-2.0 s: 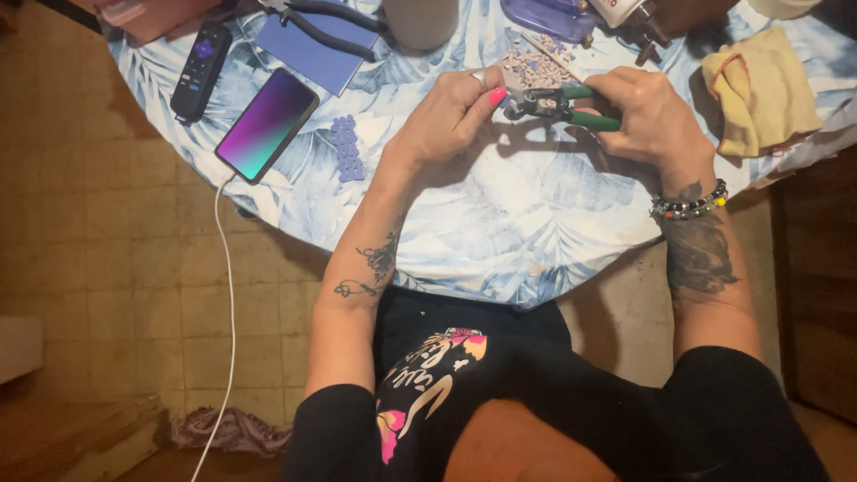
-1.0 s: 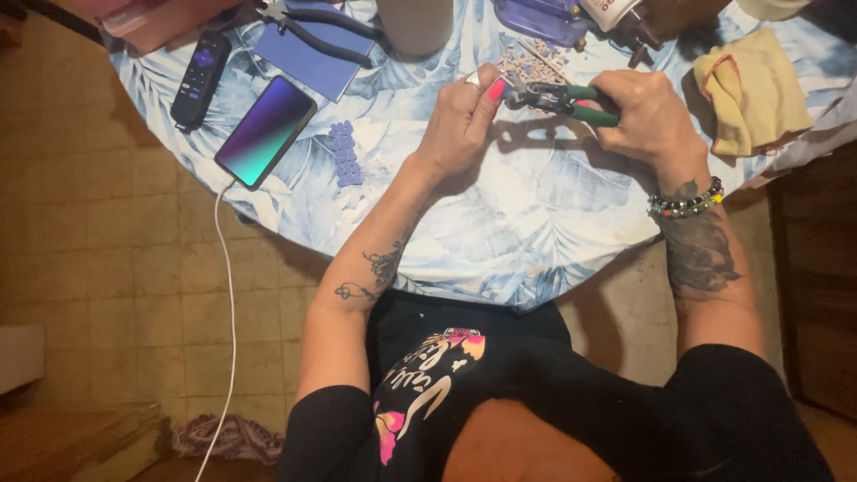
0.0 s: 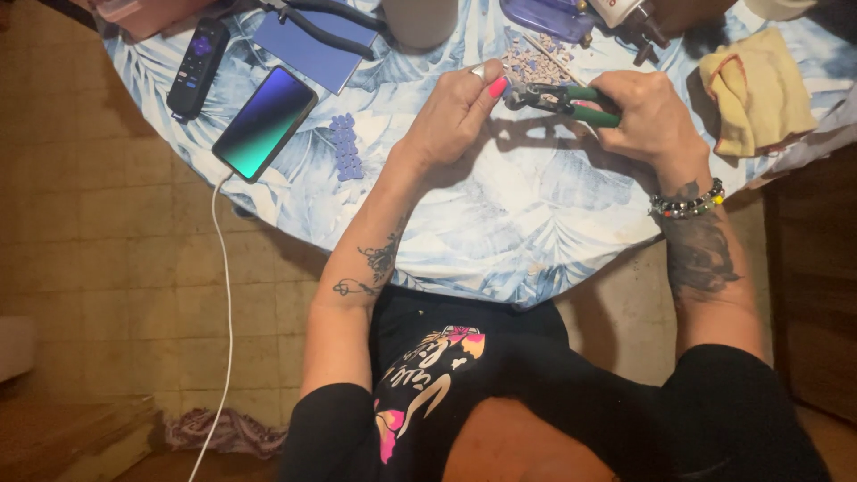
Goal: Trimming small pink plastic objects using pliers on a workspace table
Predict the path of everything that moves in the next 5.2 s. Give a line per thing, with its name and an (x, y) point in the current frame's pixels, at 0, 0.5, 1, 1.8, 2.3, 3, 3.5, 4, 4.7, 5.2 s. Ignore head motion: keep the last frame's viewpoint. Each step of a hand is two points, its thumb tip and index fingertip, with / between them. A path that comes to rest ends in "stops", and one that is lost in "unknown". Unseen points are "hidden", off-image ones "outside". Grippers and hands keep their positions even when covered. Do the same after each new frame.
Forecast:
right hand: (583, 108)/(598, 104) (592, 127)/(590, 105) (585, 109)/(596, 104) (587, 109)/(597, 101) (586, 115)/(587, 90) (585, 122)/(606, 112) (589, 119)/(584, 93) (586, 121)/(584, 97) stops

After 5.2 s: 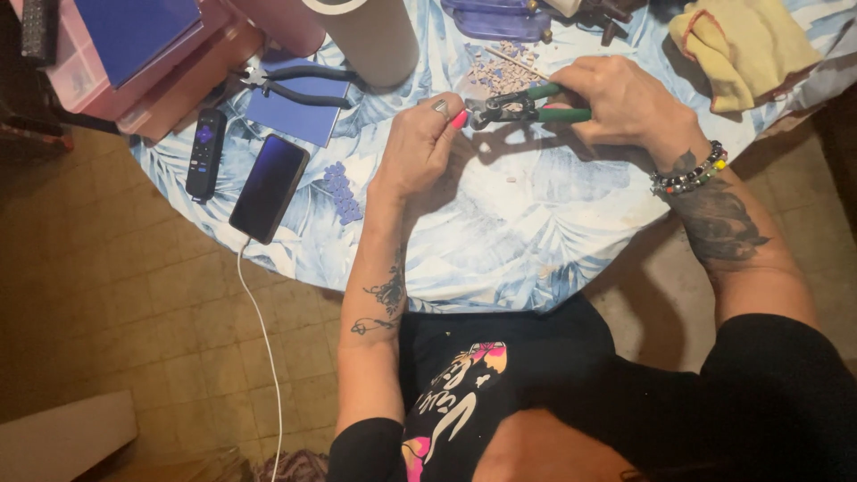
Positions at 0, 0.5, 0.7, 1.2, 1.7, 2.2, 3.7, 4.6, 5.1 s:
right hand: (559, 114)/(558, 95) (569, 119)/(551, 92) (567, 119)/(550, 91) (562, 113)/(575, 101) (554, 108)/(554, 87) (555, 109)/(556, 88) (554, 110)/(552, 88) (567, 113)/(555, 91) (562, 115)/(554, 96)

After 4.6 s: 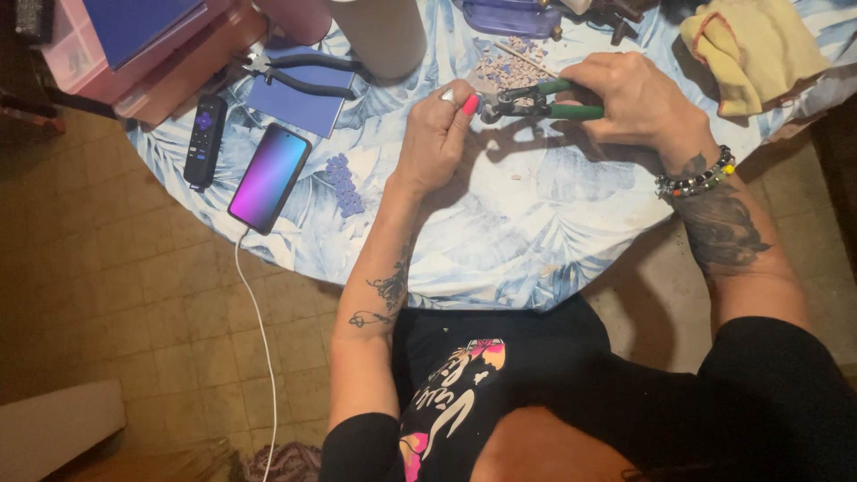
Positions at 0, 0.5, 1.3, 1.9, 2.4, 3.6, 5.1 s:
right hand: (576, 111)/(565, 88) (571, 112)/(563, 92) (566, 120)/(561, 89) (575, 116)/(563, 88) (569, 113)/(569, 95) (571, 116)/(571, 99) (565, 111)/(579, 100)

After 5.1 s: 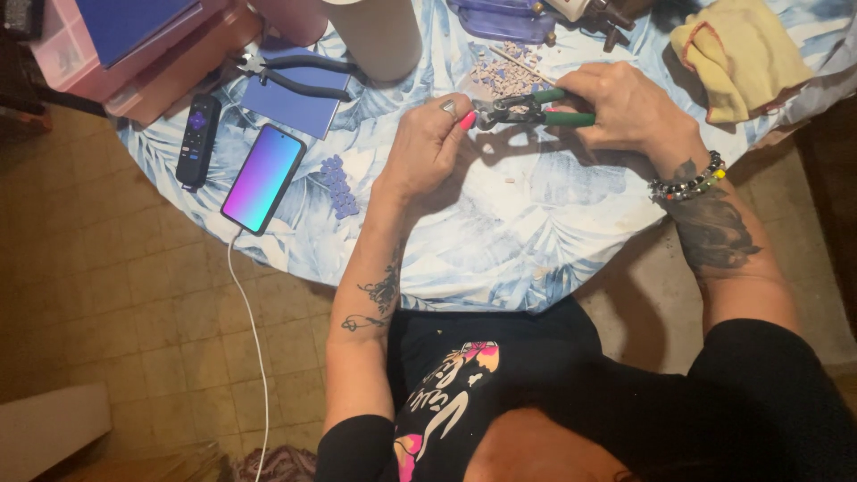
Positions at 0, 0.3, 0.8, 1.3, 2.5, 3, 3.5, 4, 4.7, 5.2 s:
green-handled nipper pliers: (533, 108) (534, 107) (539, 51) (508, 80) (513, 87) (519, 70) (509, 78) (509, 95) stops
small blue tile piece: (477, 116) (474, 117) (473, 107) (479, 123) (476, 125) (452, 115) (423, 96) (439, 98) stops
left hand: (468, 114)/(455, 134) (464, 112)/(451, 136) (467, 109)/(461, 130) (473, 114)/(464, 146) (469, 109)/(463, 155) (451, 102)/(439, 132) (411, 87)/(415, 115) (427, 90)/(424, 118) (426, 90)/(434, 121) (423, 93)/(436, 117)
right hand: (560, 115)/(573, 105) (563, 112)/(582, 106) (528, 100)/(512, 81) (488, 119)/(483, 98) (497, 119)/(478, 105) (504, 100)/(500, 91) (528, 99)/(530, 96) (531, 109)/(536, 98) (540, 112)/(526, 84) (541, 104)/(543, 96)

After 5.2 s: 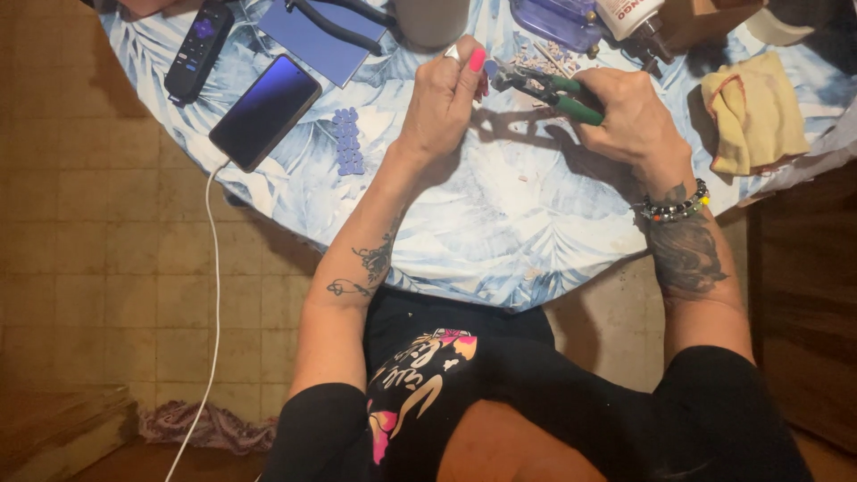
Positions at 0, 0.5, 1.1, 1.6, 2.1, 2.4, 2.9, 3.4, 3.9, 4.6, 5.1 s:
small blue tile piece: (490, 68) (496, 72) (497, 77) (495, 73) (496, 75) (495, 76) (498, 80) (497, 82) (500, 78) (499, 81) (501, 86)
left hand: (480, 57)/(480, 89) (487, 65)/(475, 91) (491, 68)/(470, 102) (486, 63)/(468, 94) (487, 67)/(471, 98) (487, 68)/(471, 100) (491, 72)/(472, 96) stops
right hand: (574, 108)/(577, 101) (574, 109)/(572, 95) (580, 110)/(595, 111) (579, 114)/(567, 82) (575, 108)/(576, 98) (583, 112)/(582, 105) (583, 116)/(571, 86) (581, 113)/(577, 101) (584, 114)/(578, 95) (584, 112)/(585, 104) (583, 115)/(579, 99)

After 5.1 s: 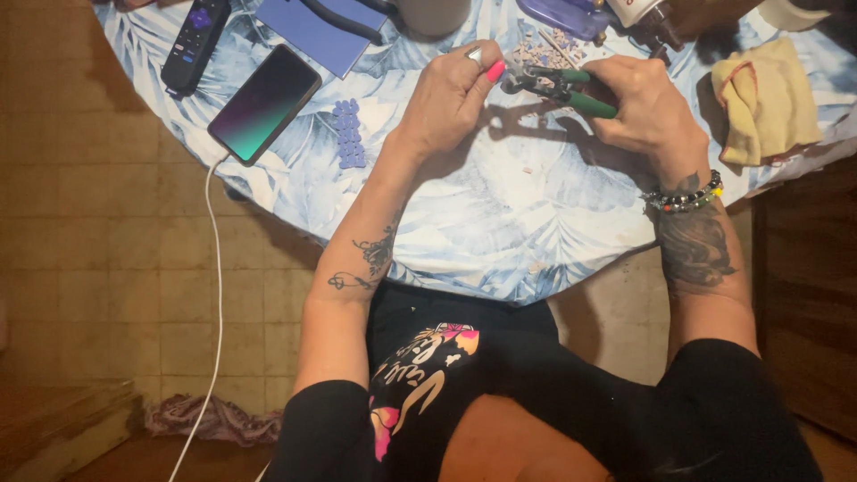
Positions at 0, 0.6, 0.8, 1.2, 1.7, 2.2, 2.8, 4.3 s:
right hand: (590, 104)/(586, 87) (588, 101)/(583, 84) (588, 104)/(579, 81) (588, 100)/(585, 87) (588, 104)/(589, 96) (589, 104)/(593, 99) (586, 100)/(602, 102) (589, 96)/(589, 87)

